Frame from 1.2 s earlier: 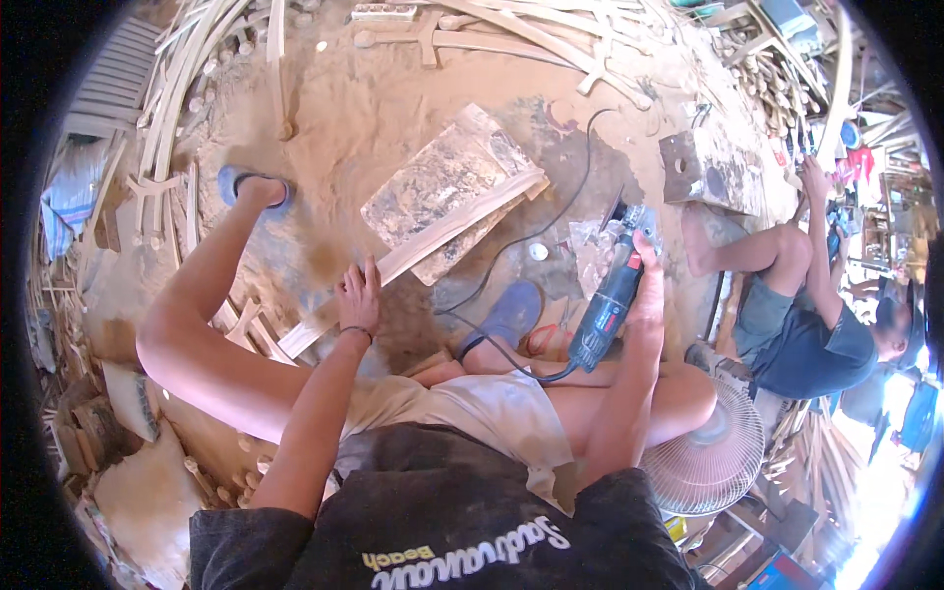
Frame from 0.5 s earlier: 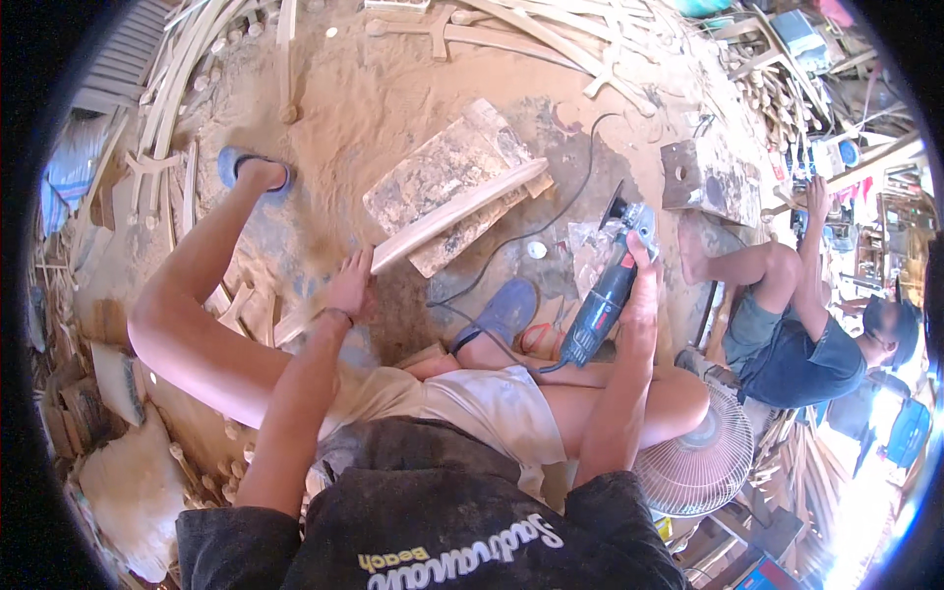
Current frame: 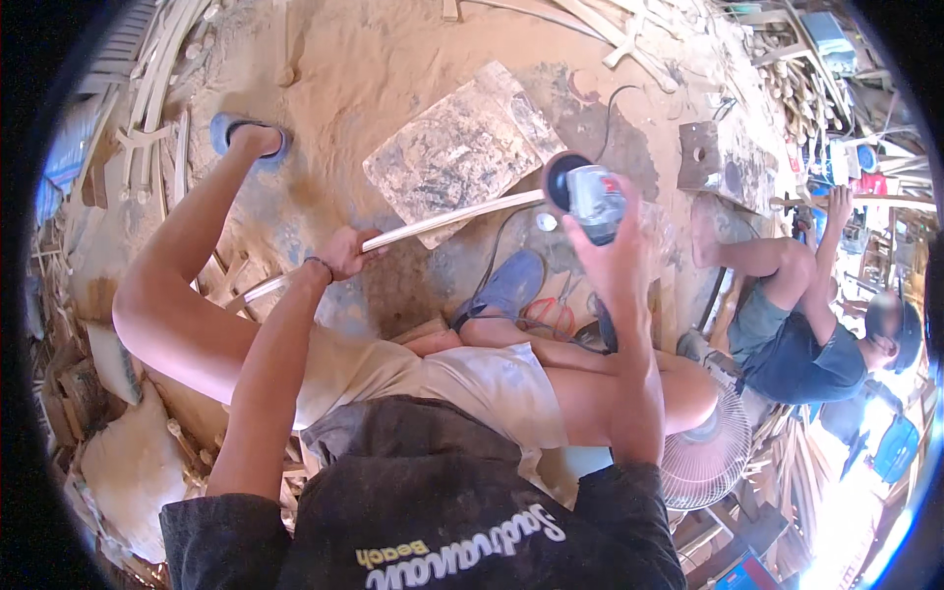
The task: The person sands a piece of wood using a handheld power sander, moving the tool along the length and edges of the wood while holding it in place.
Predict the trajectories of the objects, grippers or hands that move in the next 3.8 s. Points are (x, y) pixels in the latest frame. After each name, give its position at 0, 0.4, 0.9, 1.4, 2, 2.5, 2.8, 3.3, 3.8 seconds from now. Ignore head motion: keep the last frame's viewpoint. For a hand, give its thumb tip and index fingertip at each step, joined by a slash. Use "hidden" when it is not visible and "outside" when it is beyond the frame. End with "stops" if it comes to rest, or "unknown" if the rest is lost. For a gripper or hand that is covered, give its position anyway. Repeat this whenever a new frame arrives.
blue handheld power sander (angle grinder): (599, 233) (496, 257) (621, 247) (617, 258) (619, 258) (615, 273) (578, 283) (594, 270) (553, 269)
right hand: (568, 222)/(612, 179) (491, 266)/(515, 209) (600, 214)/(636, 194) (603, 215)/(625, 207) (603, 207)/(607, 213) (651, 218)/(622, 223) (618, 222)/(590, 230) (615, 207)/(590, 225) (599, 220)/(567, 228)

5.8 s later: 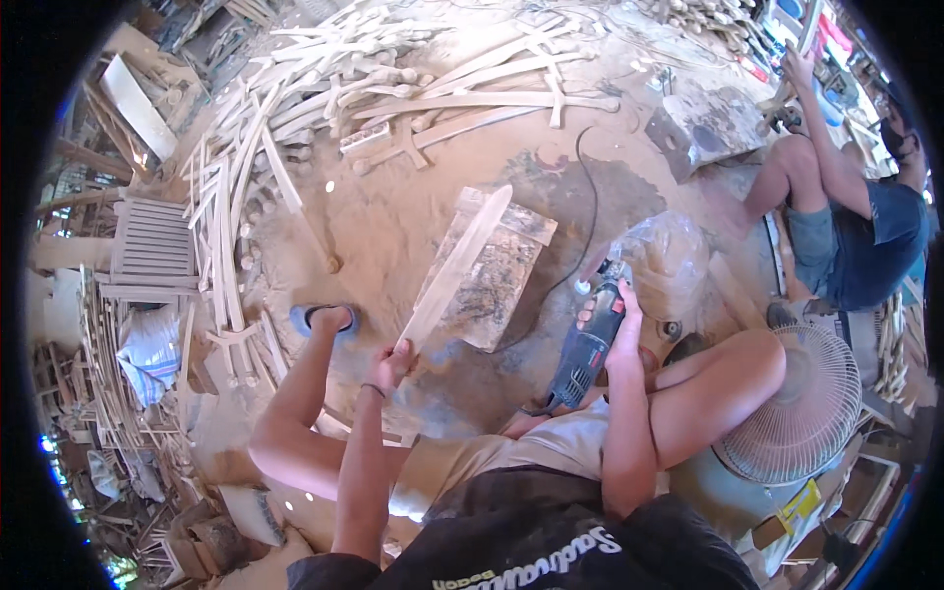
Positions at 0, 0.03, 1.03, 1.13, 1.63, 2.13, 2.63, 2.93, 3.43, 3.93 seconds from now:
wooden sword: (423, 320) (424, 321) (453, 341) (451, 344) (452, 351) (451, 353) (450, 351) (437, 344) (441, 338) (434, 328)
blue handheld power sander (angle grinder): (593, 333) (592, 333) (614, 291) (600, 281) (531, 291) (539, 285) (567, 258) (607, 265) (589, 337) (579, 333)
left hand: (405, 340)/(412, 357) (405, 341)/(413, 358) (444, 365)/(435, 363) (443, 368)/(434, 365) (443, 373)/(436, 371) (442, 373)/(435, 371) (440, 372)/(432, 371) (431, 366)/(425, 361) (438, 366)/(431, 368) (435, 354)/(431, 353)
right hand: (625, 282)/(597, 291) (624, 281)/(596, 290) (589, 273)/(620, 238) (575, 276)/(599, 228) (527, 300)/(531, 253) (536, 289)/(541, 243) (547, 259)/(565, 218) (575, 229)/(604, 212) (598, 272)/(582, 290) (594, 269)/(576, 286)

